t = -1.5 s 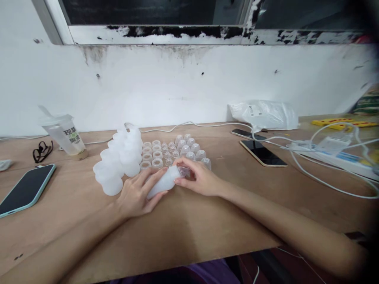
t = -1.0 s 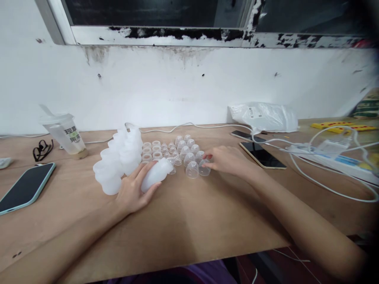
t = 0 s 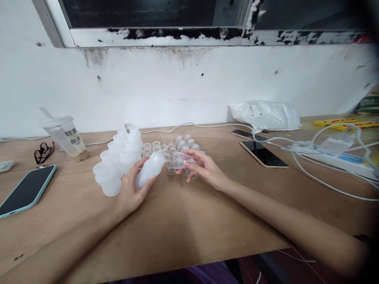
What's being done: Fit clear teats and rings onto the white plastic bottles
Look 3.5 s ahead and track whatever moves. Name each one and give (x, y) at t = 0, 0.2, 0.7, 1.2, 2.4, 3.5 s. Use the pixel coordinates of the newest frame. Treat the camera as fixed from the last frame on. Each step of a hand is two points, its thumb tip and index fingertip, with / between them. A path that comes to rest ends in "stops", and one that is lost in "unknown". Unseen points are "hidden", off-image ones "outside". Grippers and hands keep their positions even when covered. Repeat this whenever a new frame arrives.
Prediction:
white plastic bottle with teat and ring: (150, 170) (150, 170) (152, 172) (153, 173) (159, 178) (160, 182)
clear domed bottle cap: (181, 160) (180, 160) (180, 160) (178, 161) (181, 167) (182, 171)
left hand: (154, 177)/(148, 160) (154, 178)/(149, 160) (156, 180)/(151, 162) (157, 181)/(153, 162) (160, 188)/(159, 166) (165, 190)/(165, 174)
right hand: (185, 163)/(182, 155) (185, 163)/(182, 155) (184, 164)/(183, 156) (184, 165)/(182, 156) (182, 175)/(177, 159) (182, 183)/(173, 167)

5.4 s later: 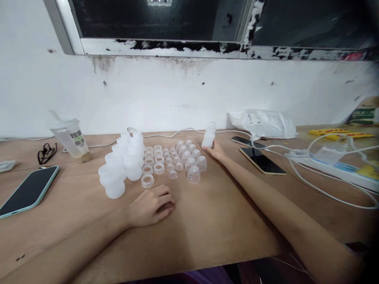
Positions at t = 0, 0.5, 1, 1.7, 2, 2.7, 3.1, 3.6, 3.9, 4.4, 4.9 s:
translucent screw ring: (147, 181) (147, 181) (147, 181) (147, 181) (151, 181) (159, 183) (160, 177) (158, 178) (159, 178) (161, 180) (163, 182)
clear teat: (173, 174) (173, 174) (173, 174) (173, 174) (173, 174) (173, 184) (172, 179) (171, 178) (174, 177) (174, 178) (171, 181)
left hand: (172, 208)/(175, 208) (171, 212)/(173, 186) (173, 214)/(175, 187) (166, 200)/(168, 194) (156, 186)/(155, 182) (161, 187)/(162, 173) (163, 182)/(159, 171) (163, 184)/(158, 171) (163, 184)/(158, 172) (163, 186)/(160, 173) (165, 188)/(164, 175)
right hand: (203, 148)/(208, 141) (180, 177)/(176, 153) (171, 210)/(163, 187) (174, 197)/(162, 185) (173, 181)/(173, 164) (172, 189)/(173, 184) (174, 183)/(170, 179) (172, 181)/(171, 174) (173, 181)/(174, 175) (173, 183)/(177, 171) (168, 186)/(170, 179)

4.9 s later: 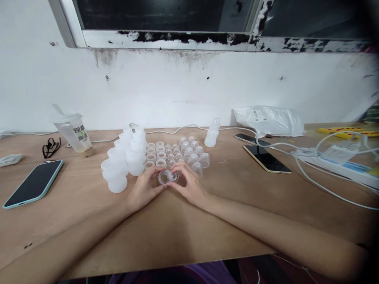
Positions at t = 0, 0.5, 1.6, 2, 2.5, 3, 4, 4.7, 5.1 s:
clear teat: (174, 176) (167, 176) (167, 181) (167, 182) (168, 185) (167, 182) (168, 186) stops
left hand: (167, 184)/(167, 171) (167, 183)/(166, 170) (164, 181)/(164, 178) (161, 184)/(163, 181) (164, 186)/(165, 184) (167, 181)/(164, 179) (167, 182)/(164, 184) (166, 183)/(163, 186) (166, 183)/(164, 181)
right hand: (171, 181)/(172, 175) (170, 178)/(168, 168) (170, 183)/(168, 176) (173, 184)/(167, 178) (172, 187)/(167, 180) (170, 180)/(164, 173) (170, 181)/(167, 180) (171, 181)/(169, 182) (172, 181)/(166, 178)

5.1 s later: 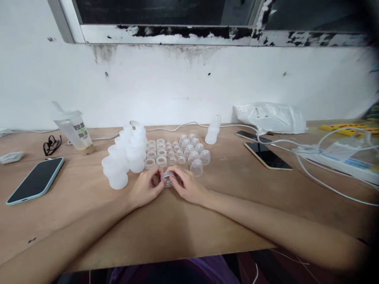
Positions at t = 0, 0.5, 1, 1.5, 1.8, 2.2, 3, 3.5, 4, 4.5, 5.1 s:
right hand: (172, 178)/(167, 175) (173, 179)/(167, 177) (171, 183)/(164, 176) (172, 181)/(166, 176) (172, 184)/(165, 172) (173, 183)/(165, 171) (172, 179)/(169, 168) (171, 177)/(169, 170) (173, 177)/(171, 171) (171, 177)/(169, 175) (169, 179)/(171, 166)

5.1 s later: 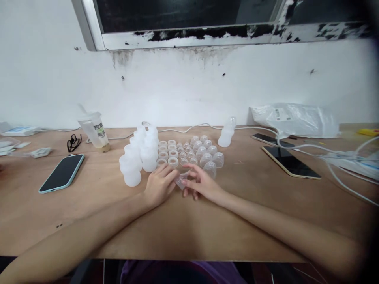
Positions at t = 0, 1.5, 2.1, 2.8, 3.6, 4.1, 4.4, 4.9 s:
translucent screw ring: (181, 181) (188, 170) (195, 164) (192, 165) (195, 170) (194, 170) (195, 165) (183, 155)
clear teat: (184, 179) (192, 170) (202, 163) (199, 162) (202, 169) (202, 169) (201, 164) (189, 150)
white plastic bottle: (131, 173) (174, 168) (177, 169) (176, 170) (179, 175) (180, 173) (181, 170) (172, 164)
clear domed bottle cap: (210, 170) (210, 170) (210, 170) (210, 170) (210, 170) (210, 170) (210, 170) (201, 175)
left hand: (177, 178)/(178, 179) (179, 177)/(174, 169) (179, 177)/(179, 161) (178, 177)/(177, 160) (182, 183)/(180, 164) (180, 179)/(180, 162) (181, 178)/(179, 161) (177, 171)/(171, 161)
right hand: (182, 180)/(183, 167) (188, 173)/(186, 164) (197, 171)/(193, 157) (198, 173)/(191, 152) (197, 178)/(190, 163) (192, 171)/(195, 167) (202, 157)/(198, 157) (195, 176)/(194, 171)

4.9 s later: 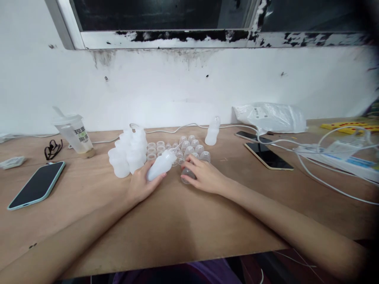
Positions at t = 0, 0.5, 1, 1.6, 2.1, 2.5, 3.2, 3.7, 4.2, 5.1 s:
translucent screw ring: (171, 156) (169, 155) (170, 157) (176, 164) (177, 166) (179, 170) (188, 158) (226, 130) stops
clear teat: (176, 151) (174, 149) (175, 151) (182, 160) (184, 163) (186, 166) (195, 151) (228, 125) stops
white plastic bottle: (160, 166) (159, 165) (159, 166) (164, 173) (165, 174) (166, 181) (175, 173) (221, 141) stops
clear domed bottle cap: (188, 175) (190, 158) (188, 159) (191, 159) (187, 162) (188, 165) (196, 151) (228, 125) stops
left hand: (164, 173)/(159, 163) (162, 171)/(158, 164) (163, 172)/(159, 163) (167, 178)/(163, 167) (167, 181)/(162, 165) (172, 184)/(172, 181) (173, 184)/(172, 174) (171, 190)/(173, 184) (171, 192)/(173, 185) (170, 198)/(173, 173)
right hand: (183, 176)/(182, 171) (195, 155)/(191, 152) (194, 156)/(190, 153) (191, 159)/(189, 153) (184, 167)/(182, 156) (184, 171)/(182, 161) (175, 186)/(169, 167) (216, 145)/(225, 138) (214, 146)/(223, 138) (171, 194)/(166, 173)

